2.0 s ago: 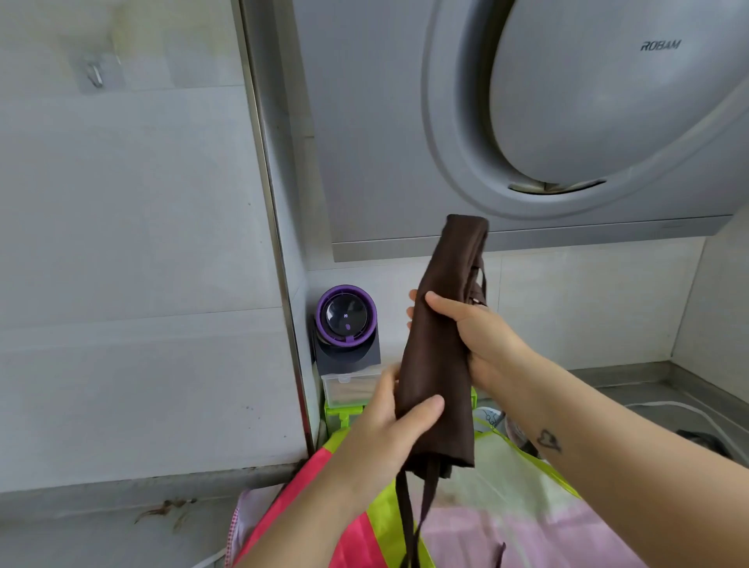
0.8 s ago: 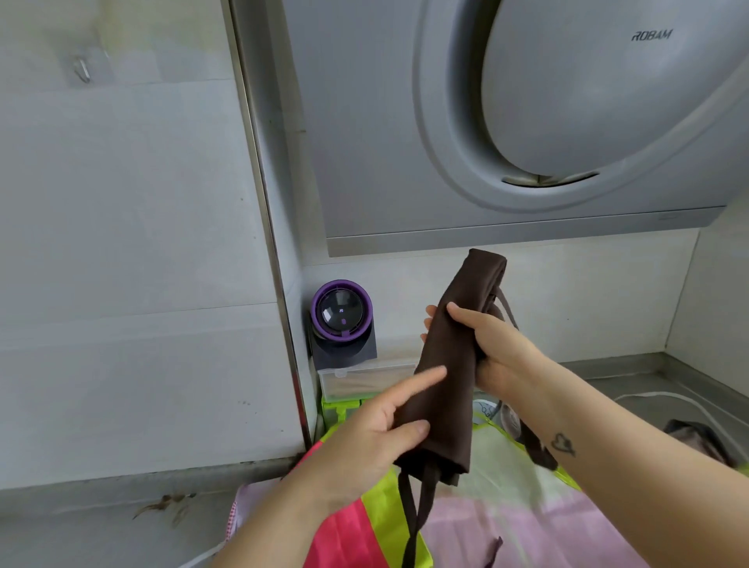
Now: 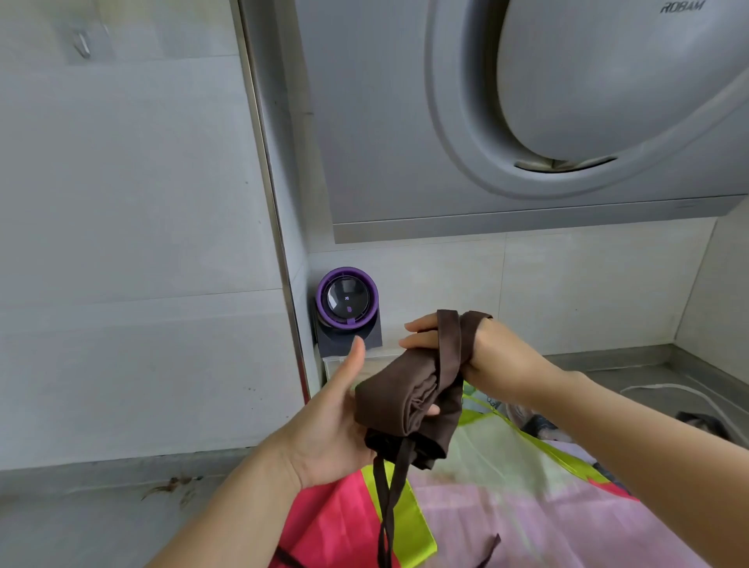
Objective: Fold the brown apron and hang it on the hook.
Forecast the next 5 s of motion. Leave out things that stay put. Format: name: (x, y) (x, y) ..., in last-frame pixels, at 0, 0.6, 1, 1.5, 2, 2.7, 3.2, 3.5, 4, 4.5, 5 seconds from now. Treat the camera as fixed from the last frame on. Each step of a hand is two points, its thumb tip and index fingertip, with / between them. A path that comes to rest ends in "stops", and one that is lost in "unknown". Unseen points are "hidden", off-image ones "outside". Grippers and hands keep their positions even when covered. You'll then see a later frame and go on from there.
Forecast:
brown apron: (412, 392) (393, 339) (361, 268) (351, 262) (409, 295) (401, 283) (370, 261) (354, 262) (360, 268) (367, 286) (389, 292)
left hand: (376, 336)/(434, 381) (380, 346)/(401, 352) (374, 265)/(360, 265) (373, 280)/(356, 257) (403, 340)/(408, 296) (428, 341)/(420, 300) (384, 295)/(388, 264) (371, 277)/(365, 249) (368, 284)/(366, 260) (378, 303)/(386, 283) (401, 322)/(408, 292)
right hand: (445, 350)/(395, 344) (432, 343)/(416, 315) (368, 367)/(372, 340) (395, 329)/(398, 358) (459, 185)/(440, 211) (422, 313)/(396, 326) (423, 343)/(402, 362) (398, 365)/(385, 370) (384, 350)/(380, 367) (397, 336)/(402, 330) (394, 340)/(401, 339)

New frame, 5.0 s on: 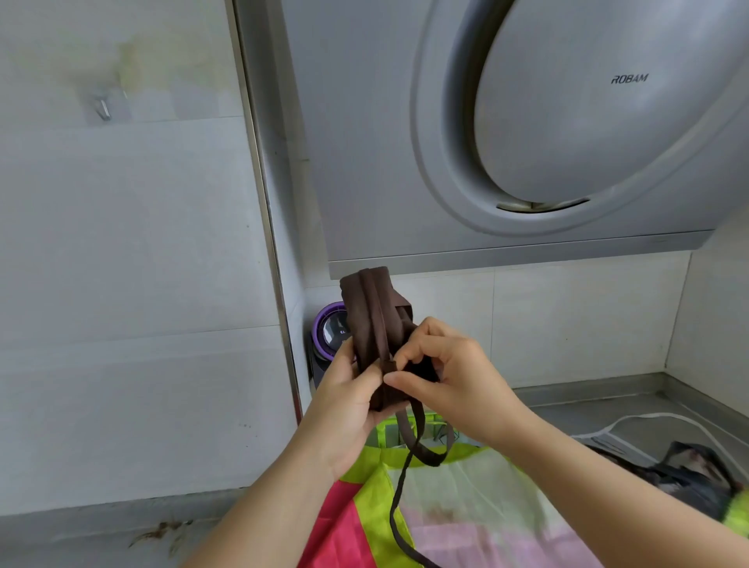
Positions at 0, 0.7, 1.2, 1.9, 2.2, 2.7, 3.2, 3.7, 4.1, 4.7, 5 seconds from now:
brown apron: (380, 330) (400, 346) (414, 398) (409, 356) (386, 341) (409, 330) (389, 357) (431, 409) (431, 340) (381, 351) (368, 328)
left hand: (392, 358)/(398, 329) (406, 379)/(409, 347) (407, 424)/(416, 373) (379, 357)/(378, 337) (364, 341)/(360, 321) (381, 335)/(379, 317) (376, 358)/(377, 338) (399, 403)/(410, 375) (389, 348)/(388, 313) (362, 351)/(361, 326) (351, 332)/(343, 314)
right hand: (385, 376)/(392, 376) (398, 379)/(410, 384) (420, 383)/(415, 365) (428, 342)/(416, 334) (389, 372)/(399, 378) (400, 364)/(410, 383) (411, 376)/(403, 398) (419, 354)/(433, 360) (413, 388)/(424, 394) (474, 313)/(484, 314) (463, 365)/(468, 369)

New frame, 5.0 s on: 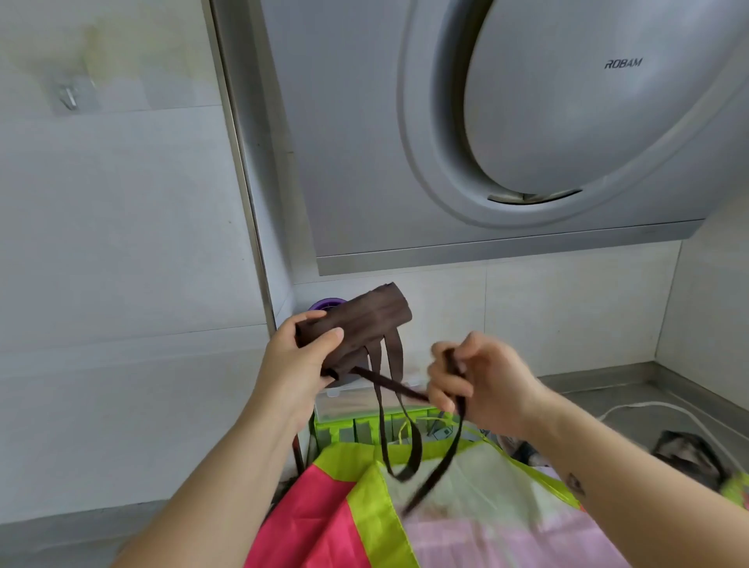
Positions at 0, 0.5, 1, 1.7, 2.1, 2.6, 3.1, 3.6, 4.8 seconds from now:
brown apron: (356, 328) (386, 335) (389, 343) (395, 336) (397, 339) (382, 343) (389, 359) (439, 370) (387, 342)
left hand: (340, 331)/(330, 313) (362, 347)/(359, 327) (365, 343)/(359, 319) (369, 342)/(364, 319) (366, 345)/(360, 324) (357, 346)/(351, 324) (373, 356)/(372, 331) (401, 392)/(388, 341) (368, 350)/(374, 332)
right hand: (455, 365)/(460, 368) (397, 378)/(407, 400) (383, 384)/(382, 378) (351, 418)/(352, 458) (393, 417)/(374, 391) (460, 339)/(440, 348) (401, 352)/(400, 354) (416, 344)/(405, 350) (410, 376)/(407, 363)

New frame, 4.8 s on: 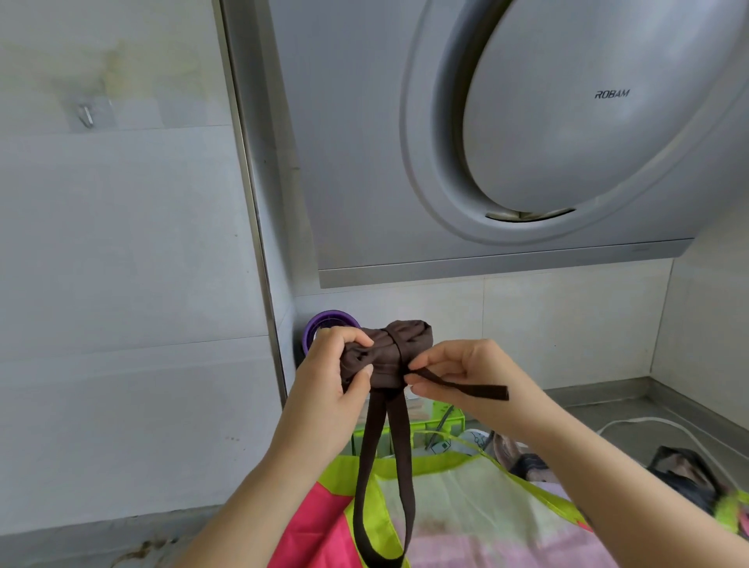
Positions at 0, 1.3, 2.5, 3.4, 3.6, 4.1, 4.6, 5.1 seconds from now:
brown apron: (389, 355) (441, 408) (421, 424) (427, 382) (424, 374) (412, 371) (404, 395) (414, 376)
left hand: (369, 362)/(376, 345) (407, 413)/(418, 397) (437, 435)/(429, 414) (451, 393)/(424, 345) (434, 389)/(416, 347) (417, 383)/(395, 350) (403, 379)/(419, 376) (421, 370)/(438, 381)
right hand: (411, 388)/(408, 376) (425, 377)/(423, 391) (400, 396)/(413, 388) (409, 341)/(420, 357) (407, 343)/(416, 354) (396, 338)/(404, 350) (397, 368)/(403, 371) (420, 340)/(420, 340)

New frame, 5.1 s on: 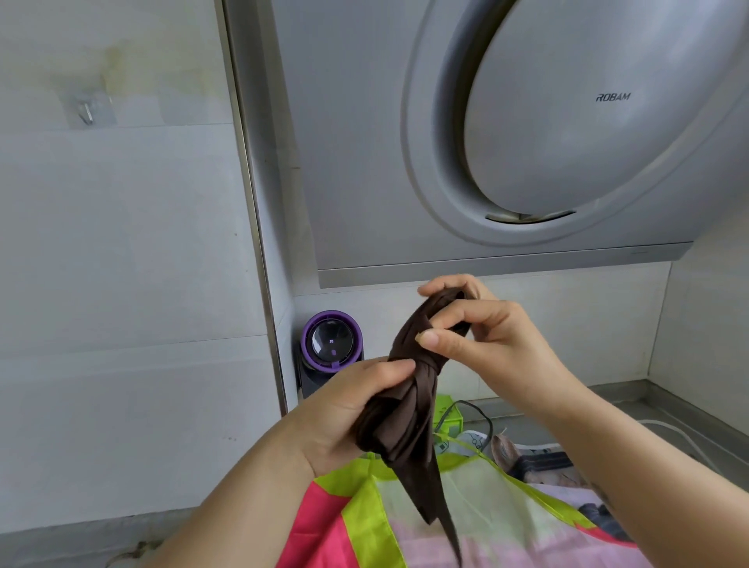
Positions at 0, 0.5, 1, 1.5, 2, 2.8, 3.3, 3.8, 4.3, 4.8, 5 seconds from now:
brown apron: (414, 377) (399, 356) (397, 343) (386, 363) (397, 374) (388, 382) (388, 362) (438, 348) (474, 359) (525, 366) (555, 392)
left hand: (421, 370)/(438, 382) (418, 359)/(415, 354) (424, 346)/(408, 329) (412, 369)/(399, 350) (421, 381)/(411, 357) (413, 378)/(415, 370) (395, 354)/(416, 363) (462, 409)/(436, 312) (445, 427)/(430, 398) (463, 331)/(457, 329) (443, 251)/(453, 224)
right hand: (421, 340)/(421, 341) (421, 340)/(420, 350) (405, 319)/(401, 319) (404, 346)/(396, 356) (417, 360)/(422, 370) (401, 355)/(395, 356) (410, 338)/(411, 344) (407, 374)/(397, 351) (454, 345)/(444, 338) (503, 347)/(501, 336) (517, 342)/(501, 368)

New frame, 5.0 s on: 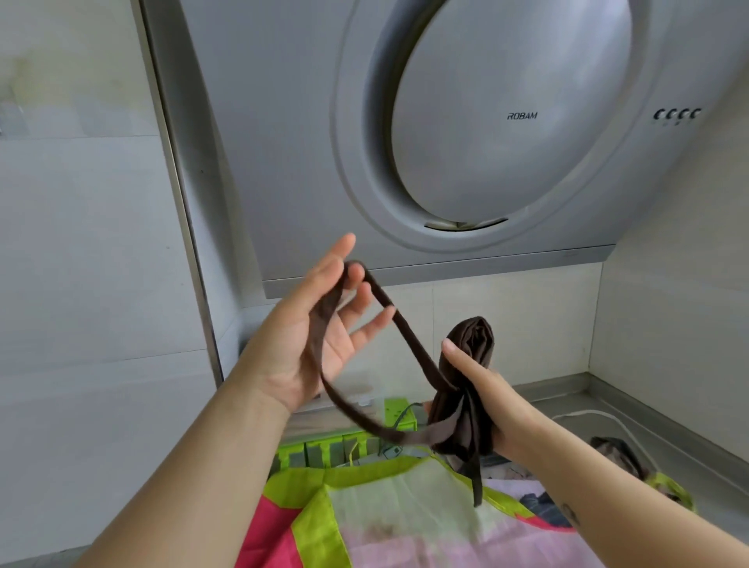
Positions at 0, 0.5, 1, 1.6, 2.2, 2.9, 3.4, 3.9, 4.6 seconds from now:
brown apron: (463, 392) (446, 430) (429, 439) (643, 423) outside outside outside outside outside
left hand: (346, 263)/(362, 237) (377, 223)/(384, 176) (440, 228)/(461, 202) (647, 181)/(674, 157) outside outside outside outside outside
right hand: (436, 346)/(430, 371) (423, 438)/(413, 414) (414, 423)/(417, 398) (595, 236)/(596, 242) outside outside outside outside outside

